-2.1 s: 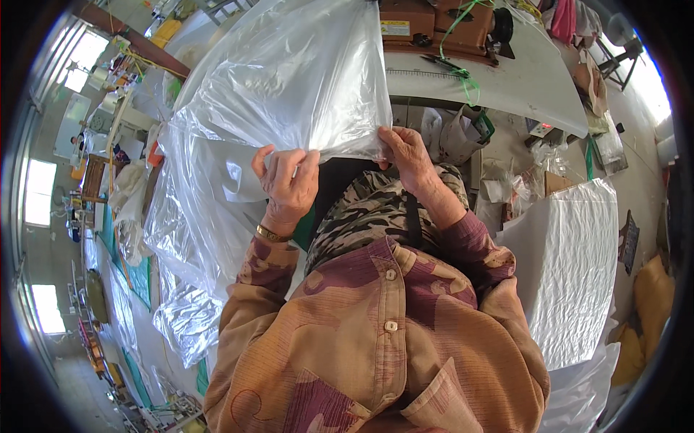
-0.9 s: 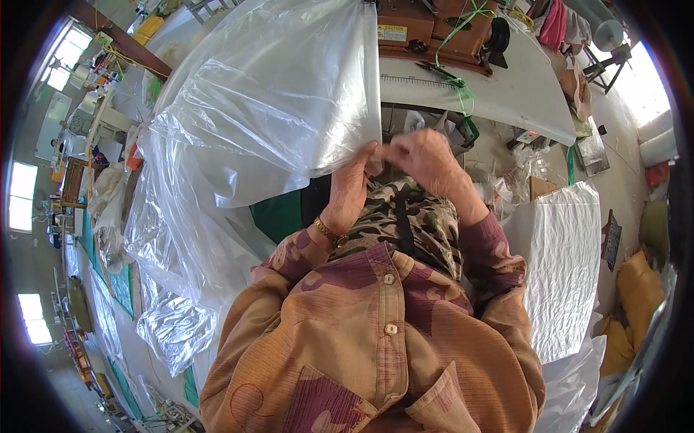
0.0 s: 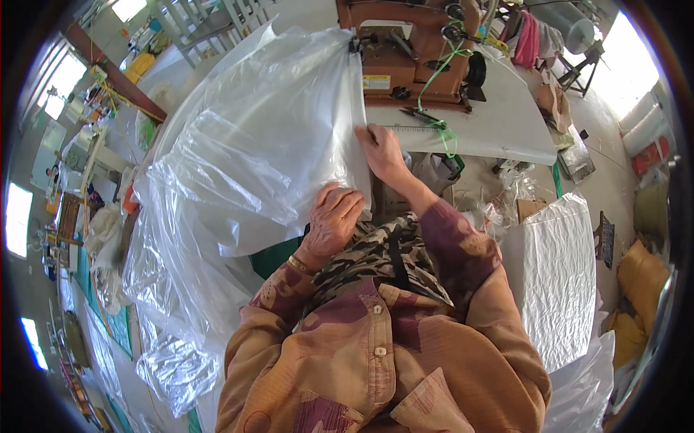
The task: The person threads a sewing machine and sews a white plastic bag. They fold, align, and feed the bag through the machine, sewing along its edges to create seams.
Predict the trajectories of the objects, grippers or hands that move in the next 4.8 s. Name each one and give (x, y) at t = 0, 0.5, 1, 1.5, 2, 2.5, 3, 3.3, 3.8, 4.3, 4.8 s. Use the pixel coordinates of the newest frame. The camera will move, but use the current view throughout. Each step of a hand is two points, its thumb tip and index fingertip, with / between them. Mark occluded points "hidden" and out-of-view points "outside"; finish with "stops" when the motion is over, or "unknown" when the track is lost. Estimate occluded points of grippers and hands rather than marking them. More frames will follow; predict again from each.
large translucent plastic bag: (276, 135) (277, 106) (270, 113) (254, 114) (245, 119) (240, 122) (244, 130) stops
black thread snips with green string: (424, 116) (424, 116) (424, 116) (424, 116) (424, 116) (424, 116) (424, 116) (424, 116) (420, 117) (415, 118) (347, 65)
left hand: (354, 211)/(360, 199) (347, 163)/(352, 161) (351, 102)/(356, 100) (350, 79)/(352, 77) (324, 82)/(329, 70) (316, 71)/(323, 65) (318, 65)/(324, 60) (308, 72)/(310, 64) (296, 86)/(297, 78) stops
right hand: (357, 131)/(364, 141) (351, 95)/(357, 104) (360, 87)/(360, 96) (369, 88)/(365, 58) (367, 90)/(357, 64) (360, 89)/(356, 62) (362, 88)/(359, 63) (362, 87)/(359, 63) (409, 116)/(416, 107) (420, 120)/(421, 114) (351, 74)/(355, 64)

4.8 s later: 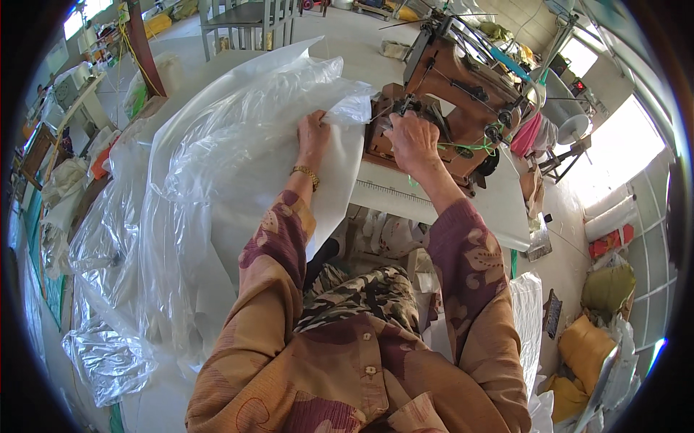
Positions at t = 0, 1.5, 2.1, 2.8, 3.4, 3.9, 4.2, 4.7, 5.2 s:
large translucent plastic bag: (255, 141) (273, 187) (239, 177) (238, 171) (240, 172) (262, 159) (259, 169) (249, 159) (257, 222)
black thread snips with green string: (388, 123) (439, 189) (444, 197) stops
left hand: (322, 122)/(326, 114) (305, 102)/(301, 84) (267, 214)/(268, 207) (248, 195)/(248, 176) (258, 206)/(253, 187) (254, 229)/(253, 212) (261, 260)/(261, 242) (194, 249)/(188, 229) (116, 162)/(119, 159)
right hand: (390, 134)/(396, 125) (428, 195)/(433, 185) (333, 277)/(328, 264) (256, 290)/(245, 278) (327, 274)/(326, 263) (308, 251)/(311, 242) (313, 232)/(319, 212) (284, 234)/(293, 216) (403, 288)/(403, 274)

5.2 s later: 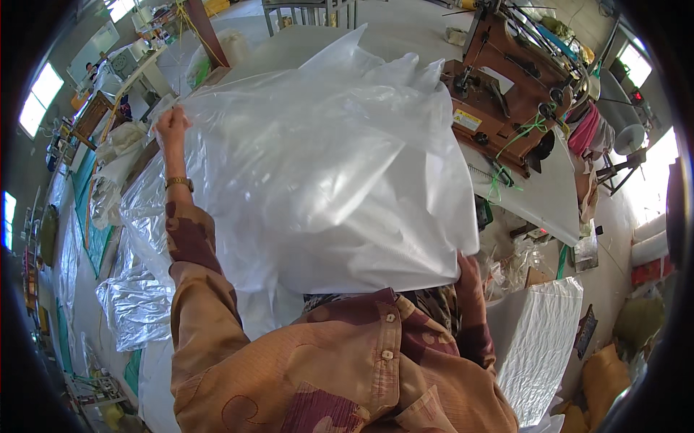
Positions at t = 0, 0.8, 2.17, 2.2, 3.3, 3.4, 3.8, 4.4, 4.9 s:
large translucent plastic bag: (320, 173) (337, 178) (305, 162) (306, 163) (353, 191) (351, 199) (359, 171) (414, 222) (424, 219)
left hand: (184, 112)/(187, 111) (313, 324)/(317, 320) (163, 146)/(160, 141) (164, 147)/(160, 143) (421, 136)/(442, 115) (446, 158)/(466, 142) (470, 204)/(475, 195) (543, 130)/(538, 120) (573, 105)/(566, 89)
right hand: (452, 261)/(453, 247) (389, 221)/(395, 192) (417, 230)/(442, 200) (410, 238)/(437, 202) (454, 220)/(455, 201) (446, 220)/(449, 202) (449, 219)/(440, 211) (423, 248)/(464, 196) (396, 246)/(391, 233)

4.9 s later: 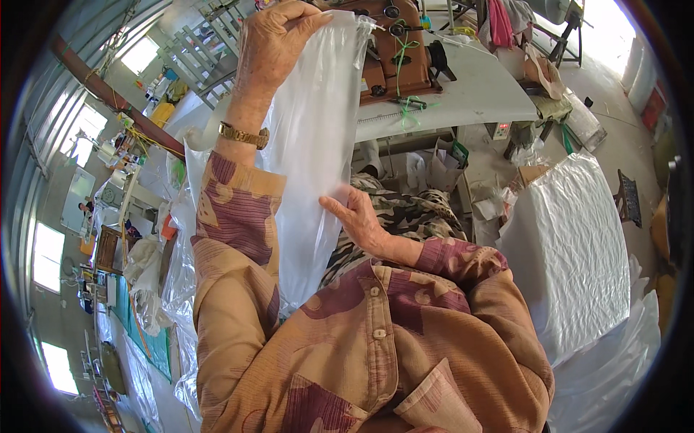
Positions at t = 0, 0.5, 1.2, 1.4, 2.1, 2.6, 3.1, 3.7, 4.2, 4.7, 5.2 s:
large translucent plastic bag: (304, 168) (358, 166) (392, 178) (391, 175) (387, 177) (379, 180) (376, 181) (390, 168) (372, 145) stops
white woven plastic sheet: (573, 254) (573, 254) (573, 254) (578, 241) (565, 248) (569, 247) (569, 254) (574, 243) (553, 232) (531, 232) (524, 235)
left hand: (327, 20)/(320, 16) (335, 40)/(330, 39) (400, 90)/(396, 88) (394, 92)/(390, 90) (389, 100)/(386, 98) (384, 108)/(380, 106) (383, 117)/(378, 115) (418, 98)/(419, 80) (466, 186)/(465, 175) (460, 185)/(454, 186) (456, 186)/(449, 191)
right hand: (322, 203)/(322, 199) (421, 172)/(427, 184) (541, 205)/(539, 195) (539, 203)/(537, 193) (599, 185)/(600, 183) (541, 232)/(566, 220) (539, 237)/(546, 231) (562, 215)/(551, 204) (520, 212)/(502, 206) (480, 227)/(458, 232) (481, 226)/(458, 234)

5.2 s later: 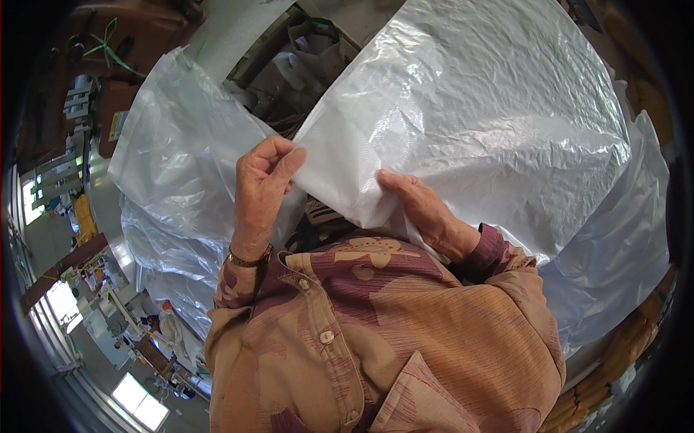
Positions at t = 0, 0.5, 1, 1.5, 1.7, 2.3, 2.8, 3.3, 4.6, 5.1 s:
white woven plastic sheet: (461, 135) (495, 120) (508, 120) (490, 123) (477, 118) (465, 109) (591, 104) hidden (188, 261) (175, 246)
left hand: (304, 150)/(301, 159) (295, 125)/(295, 103) (358, 139)/(365, 133) (344, 129)/(339, 95) (313, 136)/(312, 88) (298, 121)/(293, 95) (394, 245)/(352, 83) (36, 261)/(29, 204) (187, 348)/(183, 350) (156, 153)/(153, 143)
right hand: (382, 168)/(357, 187) (369, 216)/(352, 231) (505, 54)/(507, 50) (575, 215)/(578, 231) (551, 239)/(555, 251) (562, 243)/(564, 250) unknown

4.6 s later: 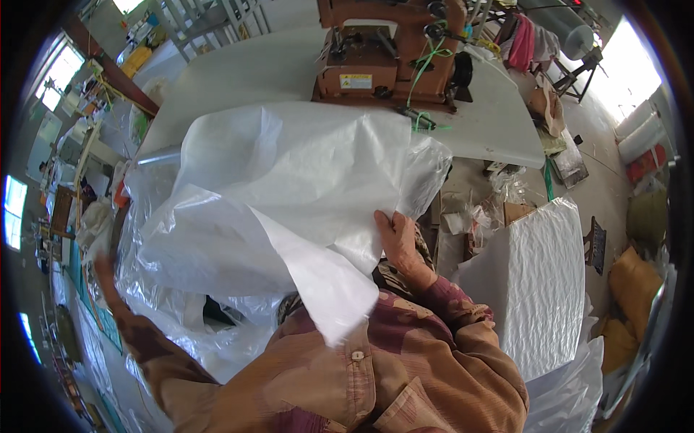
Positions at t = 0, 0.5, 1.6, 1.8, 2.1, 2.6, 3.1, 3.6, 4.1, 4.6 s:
large translucent plastic bag: (418, 179) (418, 179) (419, 187) (416, 187) (413, 202) (258, 156) (259, 151) (207, 178) (290, 117) (371, 75)
white woven plastic sheet: (287, 200) (318, 189) (318, 196) (311, 197) (313, 228) (322, 236) (318, 241) (299, 232) (294, 231) (326, 202)
left hand: (124, 233)/(117, 230) (354, 123)/(357, 115) (341, 135)/(345, 122) (318, 116)/(319, 107) (372, 157)/(359, 144) (388, 162)/(382, 149) (391, 159)/(385, 152) (327, 126)/(308, 137) (353, 96)/(346, 77) (339, 64)/(328, 67)
right hand: (384, 213)/(390, 225) (402, 206)/(407, 202) (463, 160)/(455, 163) (468, 145)/(461, 143) (435, 137)/(430, 133) (426, 157)/(414, 154) (404, 157)/(411, 143) (425, 127)/(419, 121) (379, 90)/(378, 74) (403, 189)/(409, 179)

